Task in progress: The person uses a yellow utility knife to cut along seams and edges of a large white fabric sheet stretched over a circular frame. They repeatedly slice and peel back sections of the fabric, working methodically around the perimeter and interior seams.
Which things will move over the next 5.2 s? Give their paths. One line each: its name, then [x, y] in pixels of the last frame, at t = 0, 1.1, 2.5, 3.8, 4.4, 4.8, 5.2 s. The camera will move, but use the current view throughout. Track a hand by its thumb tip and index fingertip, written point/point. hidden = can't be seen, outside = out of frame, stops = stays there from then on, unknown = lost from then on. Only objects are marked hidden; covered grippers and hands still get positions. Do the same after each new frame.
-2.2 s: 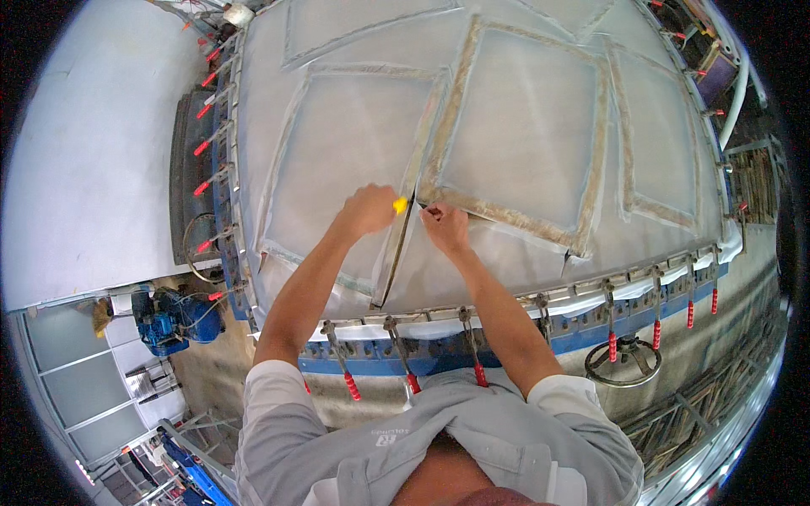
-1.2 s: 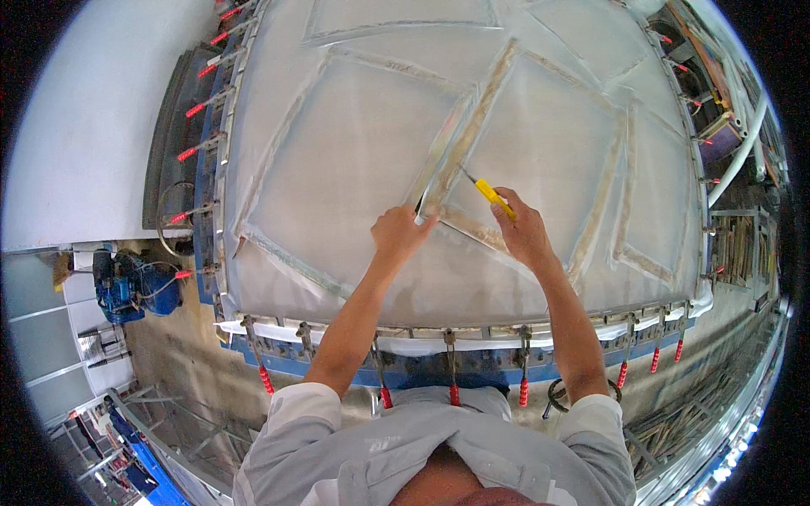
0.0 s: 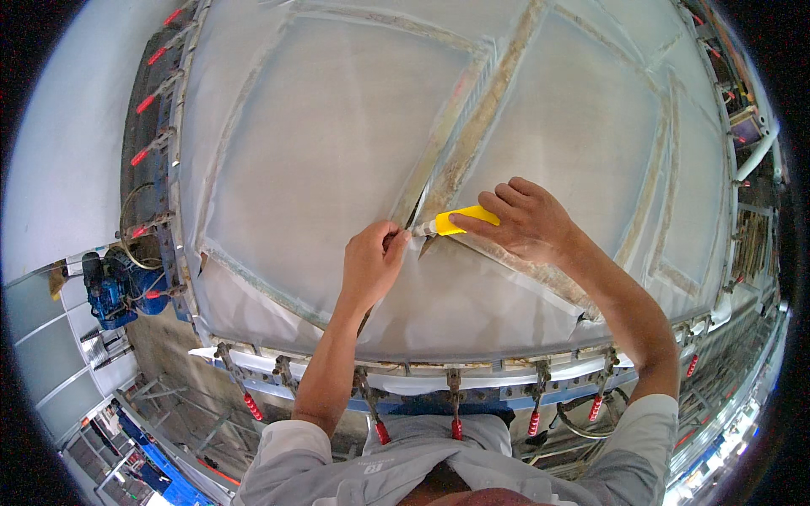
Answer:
yellow utility knife: [458, 221] [460, 198] [458, 201] [480, 156] [494, 129] [509, 97] [512, 102]
left hand: [406, 235]/[397, 238] [408, 236]/[400, 238] [411, 219]/[406, 224] [436, 178]/[426, 184] [422, 174]/[420, 187] [430, 171]/[427, 186] [445, 141]/[438, 152]
right hand: [490, 231]/[460, 220] [498, 199]/[461, 193] [489, 211]/[455, 195] [507, 168]/[480, 149] [517, 139]/[493, 123] [541, 111]/[513, 89] [541, 116]/[514, 95]

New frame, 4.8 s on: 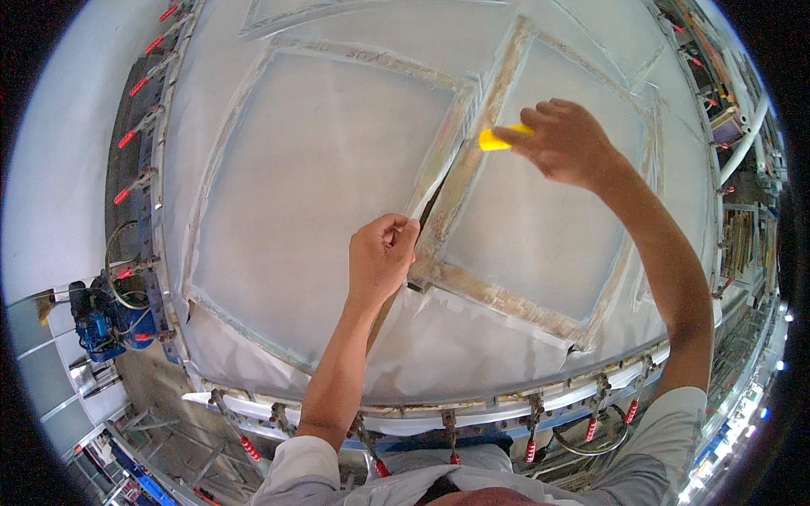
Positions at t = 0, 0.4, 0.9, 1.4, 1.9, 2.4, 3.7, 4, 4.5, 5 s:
yellow utility knife: [496, 138] [499, 144] [519, 94] [520, 79] [538, 45] [572, 75] [392, 220] [401, 218] [399, 195] [386, 167]
left hand: [418, 220]/[415, 234] [432, 187]/[424, 197] [428, 187]/[420, 199] [426, 188]/[419, 199] [428, 188]/[421, 199] [432, 197]/[425, 207] [383, 244]/[384, 209] [379, 248]/[392, 214] [379, 212]/[397, 181] [384, 181]/[381, 166]
right hand: [528, 151]/[500, 130] [529, 157]/[501, 137] [539, 99]/[522, 85] [538, 84]/[519, 70] [558, 51]/[543, 38] [582, 90]/[578, 64] [443, 196]/[442, 208] [440, 198]/[437, 210] [437, 197]/[435, 209] [459, 168]/[458, 179]

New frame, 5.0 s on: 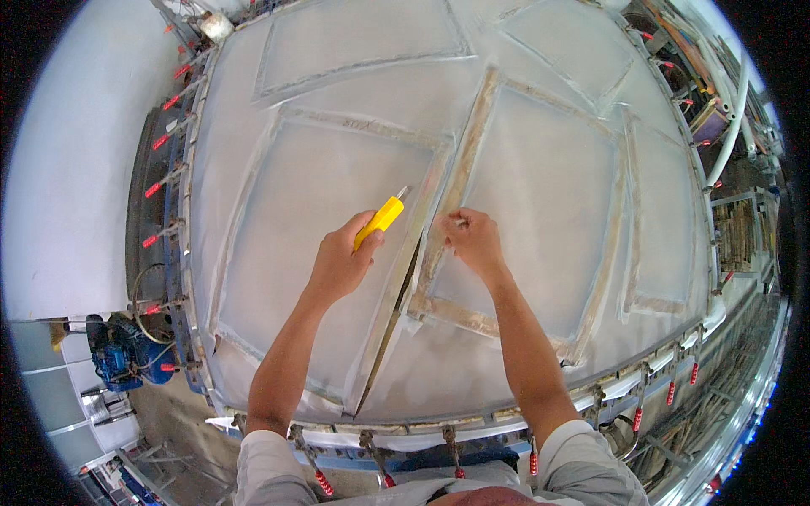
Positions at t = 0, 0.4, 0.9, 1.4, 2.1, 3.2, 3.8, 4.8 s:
yellow utility knife: [381, 220] [399, 178] [417, 173] [428, 165] [439, 151] [402, 165] [414, 168] hidden
left hand: [380, 232]/[377, 219] [397, 188]/[397, 182] [418, 181]/[411, 172] [426, 173]/[421, 165] [433, 157]/[427, 151] [396, 171]/[396, 164] [409, 177]/[409, 174] [444, 173]/[438, 170]
right hand: [444, 216]/[445, 225] [468, 116]/[473, 114] [454, 125]/[464, 128] [456, 133]/[462, 134] [458, 132]/[462, 134] [448, 159]/[458, 165] [449, 162]/[454, 167] [453, 163]/[456, 173]

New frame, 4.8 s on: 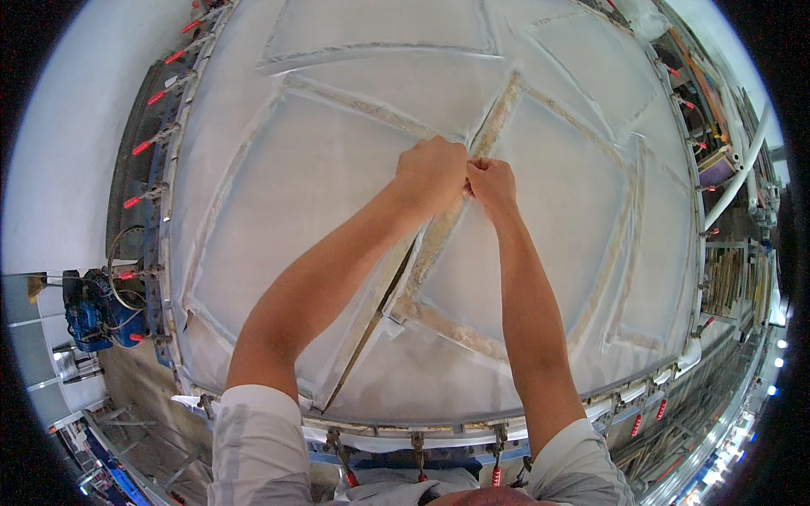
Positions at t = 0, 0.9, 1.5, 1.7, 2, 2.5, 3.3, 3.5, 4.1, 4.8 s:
yellow utility knife: hidden [411, 230] [376, 228] [386, 238] [382, 229] [374, 241] [367, 250] [375, 248] [412, 226] [377, 267]
left hand: [452, 175]/[446, 169] [397, 238]/[392, 233] [371, 238]/[374, 225] [378, 250]/[380, 234] [375, 243]/[374, 230] [367, 255]/[367, 244] [364, 261]/[365, 244] [372, 259]/[372, 244] [399, 237]/[395, 226] [371, 275]/[368, 264]
right hand: [460, 164]/[462, 174] [465, 157]/[465, 168] [421, 232]/[428, 231] [431, 229]/[433, 230] [424, 231]/[433, 226] [423, 232]/[427, 227] [469, 137]/[474, 148] [438, 173]/[443, 183] [423, 223]/[439, 221] [438, 214]/[442, 217]

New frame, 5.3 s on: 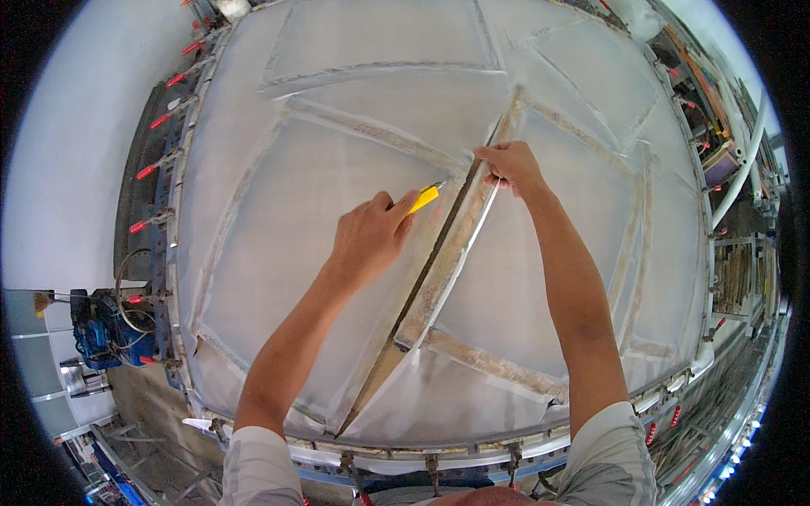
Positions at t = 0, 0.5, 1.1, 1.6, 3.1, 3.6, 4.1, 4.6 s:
yellow utility knife: [421, 199] [424, 176] [436, 168] [442, 162] [428, 169] [404, 167] [394, 191] [446, 179]
left hand: [408, 219]/[412, 194] [404, 193]/[410, 172] [416, 182]/[435, 162] [427, 174]/[440, 156] [411, 186]/[430, 159] [399, 180]/[402, 155] [390, 205]/[393, 178] [440, 209]/[433, 178]
right hand: [475, 151]/[483, 159] [472, 148]/[481, 163] [473, 148]/[478, 156] [475, 147]/[478, 154] [472, 150]/[474, 160] [477, 145]/[476, 145] [447, 152]/[453, 150] [446, 154]/[449, 146]

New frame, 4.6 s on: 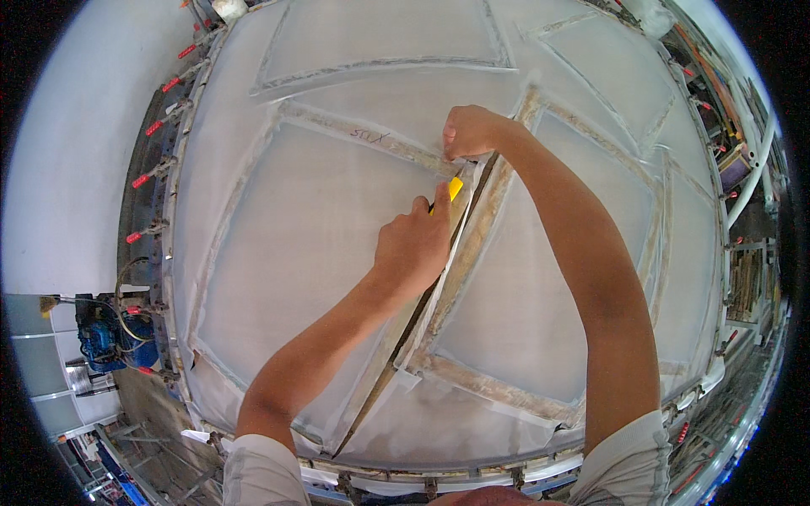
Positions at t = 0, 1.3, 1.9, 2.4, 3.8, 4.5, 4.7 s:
yellow utility knife: [451, 191] [417, 201] [421, 191] [432, 192] [313, 123] [328, 425] [305, 425]
left hand: [444, 224]/[436, 190] [389, 230]/[406, 195] [390, 213]/[425, 183] [406, 219]/[435, 186] [295, 133]/[310, 122] [330, 443]/[322, 420] [312, 444]/[306, 418]
right hand: [451, 161]/[454, 152] [461, 171]/[463, 162] [463, 167]/[466, 162] [461, 160]/[466, 156] [473, 149]/[475, 147] [484, 440]/[483, 434] [471, 503]/[472, 494]

